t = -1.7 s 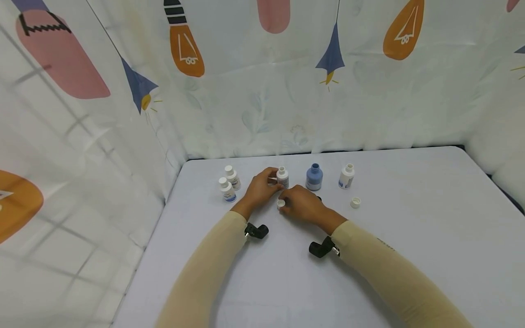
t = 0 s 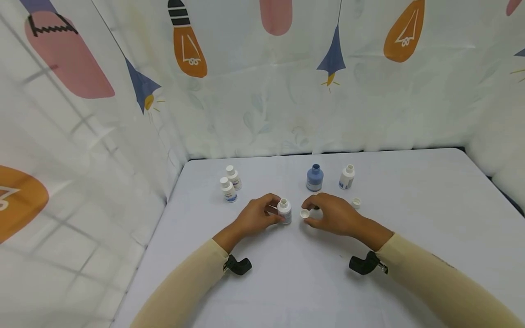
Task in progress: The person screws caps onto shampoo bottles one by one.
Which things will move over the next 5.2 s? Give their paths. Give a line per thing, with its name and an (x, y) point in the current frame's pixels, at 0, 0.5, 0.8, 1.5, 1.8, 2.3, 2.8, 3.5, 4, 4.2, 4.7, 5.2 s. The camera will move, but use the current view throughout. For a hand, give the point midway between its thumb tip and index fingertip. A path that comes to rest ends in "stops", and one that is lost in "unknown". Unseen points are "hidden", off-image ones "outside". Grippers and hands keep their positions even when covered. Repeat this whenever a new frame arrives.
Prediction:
white bottle cap: (304, 213) (307, 218) (305, 215) (296, 209) (294, 208) (296, 207) (290, 206) (286, 207) stops
right hand: (297, 218) (300, 223) (297, 220) (288, 213) (286, 212) (286, 211) (281, 209) (275, 210) (276, 212) (275, 207) stops

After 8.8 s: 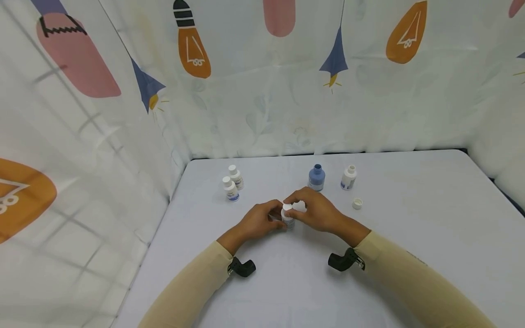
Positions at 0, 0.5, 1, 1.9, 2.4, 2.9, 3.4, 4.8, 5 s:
white shampoo bottle: (288, 219) (287, 218) (288, 218) (288, 219) (288, 219) (288, 218) (288, 218) (286, 213) (283, 208)
white bottle cap: (287, 207) (287, 208) (287, 207) (287, 208) (287, 208) (288, 208) (287, 208) (285, 201) (283, 196)
left hand: (279, 221) (279, 220) (279, 221) (279, 221) (279, 221) (279, 222) (279, 221) (277, 214) (275, 210)
right hand: (277, 211) (277, 211) (278, 212) (279, 213) (278, 211) (278, 213) (277, 212) (288, 209) (294, 209)

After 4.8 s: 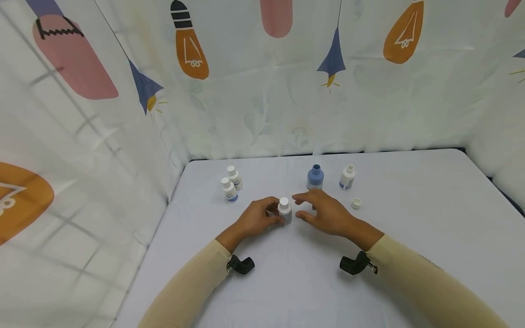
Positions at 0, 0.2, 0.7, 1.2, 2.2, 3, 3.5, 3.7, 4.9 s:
white shampoo bottle: (285, 213) (282, 209) (277, 199) (276, 192) (278, 184) (284, 181) stops
white bottle cap: (284, 201) (281, 197) (276, 189) (275, 181) (276, 173) (283, 170) stops
left hand: (276, 215) (273, 210) (269, 202) (268, 195) (270, 185) (275, 183) (275, 182) (274, 181) (293, 191)
right hand: (287, 209) (293, 210) (303, 210) (308, 209) (313, 207) (314, 204) stops

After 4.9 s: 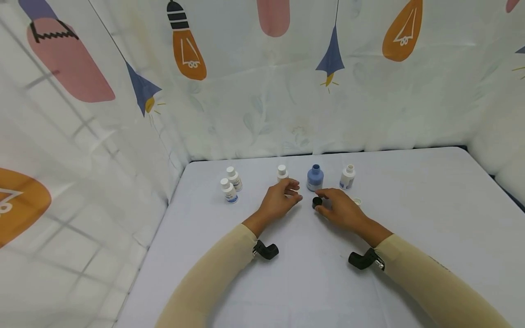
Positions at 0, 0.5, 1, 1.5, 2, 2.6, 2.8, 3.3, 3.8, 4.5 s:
blue shampoo bottle: (315, 179) (315, 179) (315, 179) (315, 179) (315, 180) (315, 184) (314, 187) (314, 194) (313, 211) (314, 218)
black bottle cap: (317, 202) (317, 201) (320, 200) (322, 200) (322, 200) (325, 199) (328, 199) (334, 200) (340, 204) (336, 208)
left hand: (293, 191) (299, 187) (302, 183) (305, 178) (307, 179) (306, 186) (306, 189) (305, 195) (305, 212) (304, 220)
right hand: (310, 202) (310, 203) (313, 202) (315, 203) (316, 202) (318, 202) (320, 202) (326, 205) (333, 208) (328, 211)

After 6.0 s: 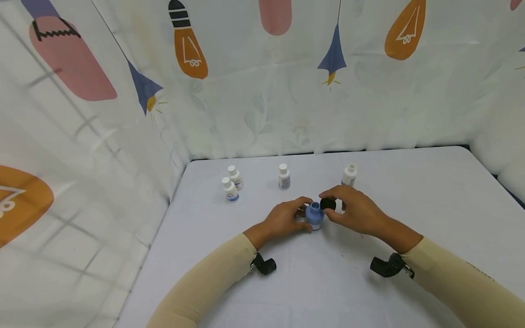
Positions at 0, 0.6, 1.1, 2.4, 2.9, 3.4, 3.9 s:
black bottle cap: (328, 204) (318, 201) stops
right hand: (317, 208) (307, 205) (305, 210) stops

